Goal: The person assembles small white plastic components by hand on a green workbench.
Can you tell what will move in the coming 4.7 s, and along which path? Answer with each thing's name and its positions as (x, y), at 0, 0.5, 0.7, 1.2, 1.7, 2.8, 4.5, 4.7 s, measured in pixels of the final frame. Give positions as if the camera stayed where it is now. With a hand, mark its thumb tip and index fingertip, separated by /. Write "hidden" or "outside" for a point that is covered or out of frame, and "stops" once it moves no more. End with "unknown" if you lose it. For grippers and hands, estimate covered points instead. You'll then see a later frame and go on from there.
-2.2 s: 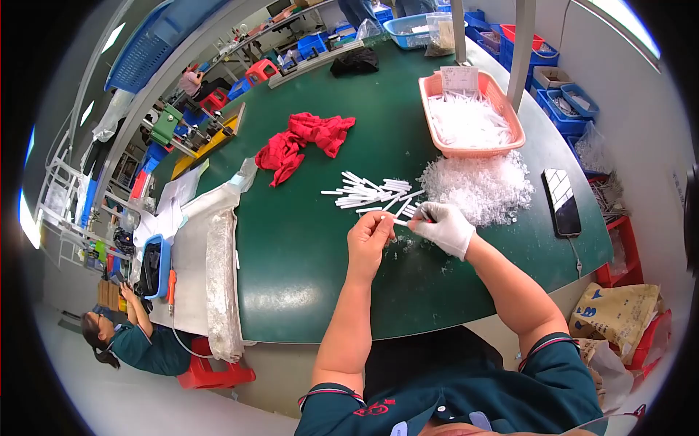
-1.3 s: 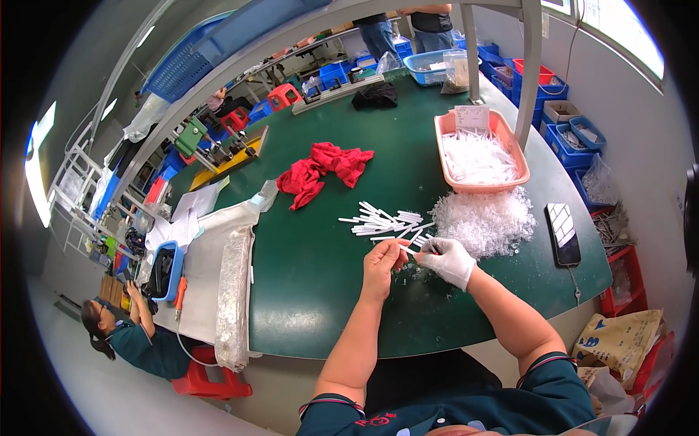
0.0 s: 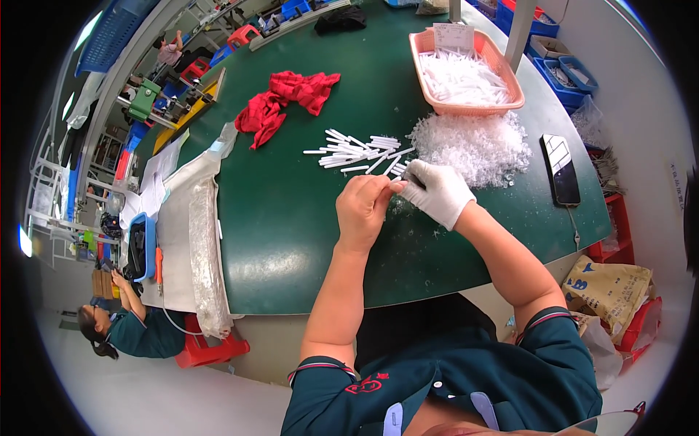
red-handled trimming knife: (416, 181) (414, 184) (414, 183) (422, 173) (469, 158) (421, 168) (413, 175) (414, 176)
small white plastic tube: hidden hidden hidden hidden hidden (375, 166) (390, 166) (396, 167)
left hand: (391, 185)/(389, 182) (393, 188)/(393, 185) (395, 189)/(395, 183) (400, 191)/(396, 186) (374, 169)/(372, 165) (371, 170)/(368, 169) (381, 176)/(388, 168) (390, 178)/(397, 172)
right hand: (395, 186)/(414, 184) (399, 186)/(415, 185) (400, 185)/(415, 185) (403, 183)/(413, 183) (452, 89)/(446, 102) (404, 171)/(415, 166) (400, 176)/(408, 169) (400, 179)/(408, 172)

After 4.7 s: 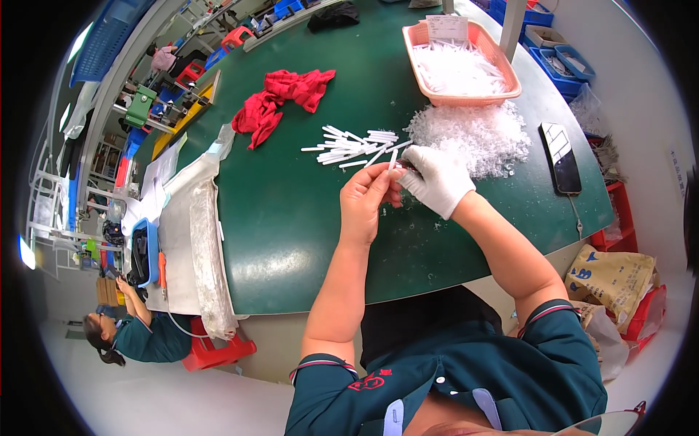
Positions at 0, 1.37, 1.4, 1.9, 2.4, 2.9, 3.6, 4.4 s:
red-handled trimming knife: (412, 168) (418, 165) (418, 166) (418, 170) (429, 155) (418, 168) (414, 164) hidden
left hand: (388, 171)/(395, 165) (389, 174)/(389, 162) (390, 174)/(389, 162) (400, 180)/(393, 168) (391, 176)/(385, 168) (400, 180)/(393, 178) (387, 174)/(395, 170) (392, 178)/(400, 175)
right hand: (398, 172)/(406, 165) (402, 168)/(414, 159) (400, 173)/(411, 162) (405, 170)/(407, 167) (410, 158)/(412, 153) (403, 171)/(406, 167) stops

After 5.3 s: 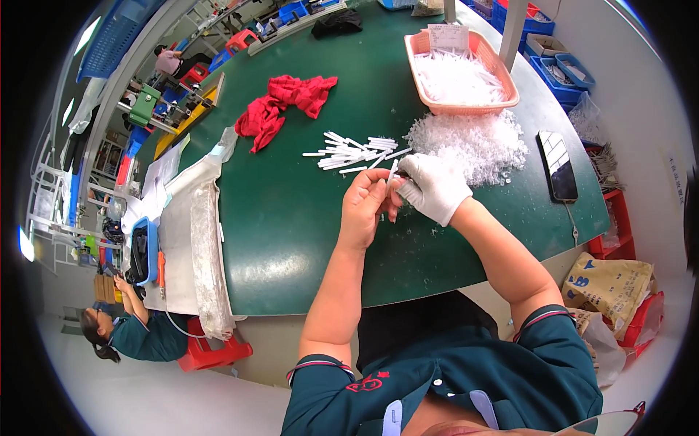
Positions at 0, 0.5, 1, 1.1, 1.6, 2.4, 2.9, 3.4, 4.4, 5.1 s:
small white plastic tube: (393, 171) (396, 171) (396, 171) (395, 169) (380, 165) (395, 170) (384, 168) (392, 169) (394, 171) (398, 169)
left hand: (383, 179)/(389, 172) (385, 181)/(393, 178) (388, 182)/(390, 171) (386, 180)/(388, 167) (373, 176)/(375, 168) (384, 179)/(390, 173) (381, 178)/(375, 165) (387, 181)/(389, 171) (388, 182)/(380, 168) (394, 182)/(395, 174)
right hand: (398, 180)/(409, 178) (398, 179)/(410, 176) (397, 177)/(404, 190) (396, 174)/(403, 185) (429, 139)/(424, 161) (397, 177)/(407, 180) (408, 162)/(407, 172) (395, 179)/(403, 177) (420, 149)/(421, 167) (396, 178)/(405, 177)

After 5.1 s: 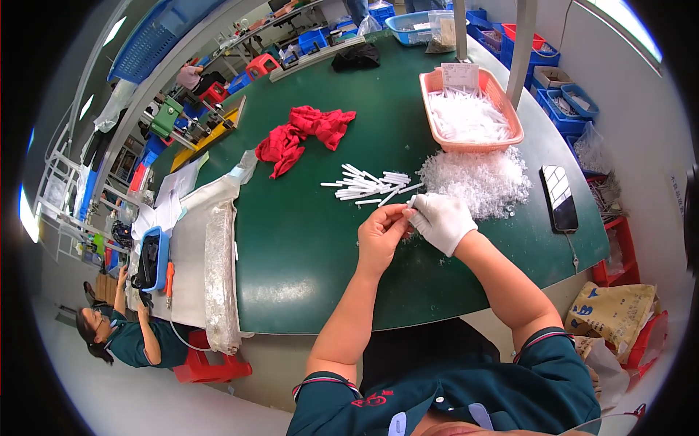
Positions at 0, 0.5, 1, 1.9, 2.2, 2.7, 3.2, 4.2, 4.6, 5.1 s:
red-handled trimming knife: hidden hidden (428, 205) (452, 235) (453, 229) (446, 233) (445, 243) (419, 212) (417, 212) (426, 202)
small white plastic tube: (411, 203) (404, 203) (396, 200) (415, 199) (425, 180) hidden hidden hidden hidden hidden
small white plastic tube: hidden hidden hidden hidden hidden (411, 221) (394, 215) (405, 209) stops
left hand: (407, 215)/(408, 207) (401, 213)/(396, 203) (393, 212)/(394, 202) (391, 207)/(394, 205) (412, 216)/(413, 207) (400, 225)/(400, 222) (388, 225)/(387, 215) (406, 216)/(402, 212) (403, 217)/(402, 212) (398, 219)/(400, 213)
right hand: (409, 211)/(417, 211) (416, 206)/(421, 210) (418, 208)/(418, 201) (431, 187)/(428, 196) (440, 172)/(439, 183) (427, 185)/(422, 191) (412, 198)/(414, 198) (401, 215)/(415, 214) stops

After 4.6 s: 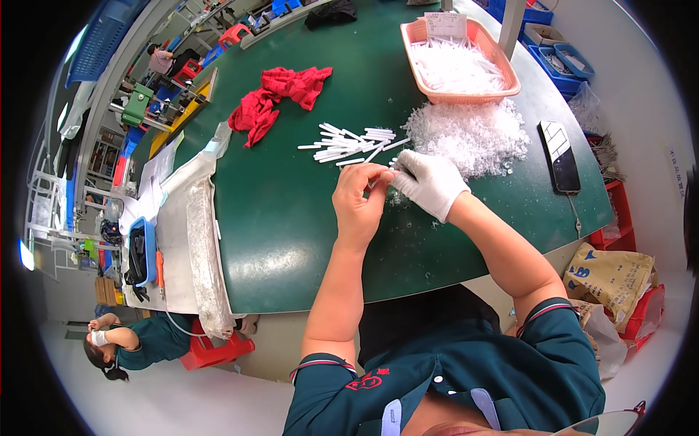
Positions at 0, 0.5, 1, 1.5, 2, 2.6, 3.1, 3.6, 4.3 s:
red-handled trimming knife: (404, 170) (413, 159) (422, 149) (453, 186) (444, 194) (442, 178) (443, 194) (417, 157) (437, 197)
small white plastic tube: (391, 168) (390, 169) (378, 165) (400, 153) (403, 142) hidden hidden hidden hidden
small white plastic tube: hidden hidden hidden hidden hidden hidden (381, 170) (393, 167) (396, 158)
left hand: (389, 176)/(387, 171) (383, 178)/(385, 172) (378, 171)/(374, 162) (376, 172)/(372, 167) (371, 168)/(370, 157) (391, 178)/(393, 170) (377, 183)/(376, 169) (392, 178)/(391, 166) (389, 173)/(382, 159)
right hand: (386, 174)/(405, 175) (389, 172)/(407, 175) (405, 160)/(418, 158) (413, 143)/(419, 150) (420, 135)/(421, 149) (424, 112)/(417, 122) (406, 143)/(409, 149) (394, 166)/(400, 160) (410, 143)/(413, 152)

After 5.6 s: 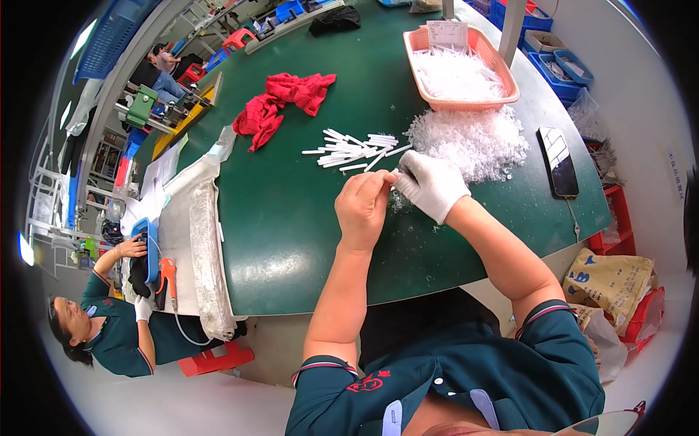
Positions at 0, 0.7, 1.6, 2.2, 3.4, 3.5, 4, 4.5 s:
red-handled trimming knife: (408, 174) (410, 174) (464, 153) (418, 161) (412, 176) (411, 176) (423, 160) (456, 178)
small white plastic tube: (397, 184) (397, 184) (397, 184) (390, 190) (395, 174) (396, 174) (397, 166) (417, 137)
left hand: (384, 181)/(389, 176) (387, 183)/(391, 175) (391, 171)/(389, 164) (397, 185)/(393, 183) (391, 179)/(389, 175) (391, 180)/(391, 175) (389, 177)/(386, 172) (374, 174)/(375, 172)
right hand: (393, 177)/(408, 173) (395, 176)/(411, 175) (448, 91)/(446, 105) (401, 167)/(407, 169) (388, 179)/(403, 178) (390, 178)/(405, 179) (400, 164)/(410, 165) (432, 125)/(435, 138)

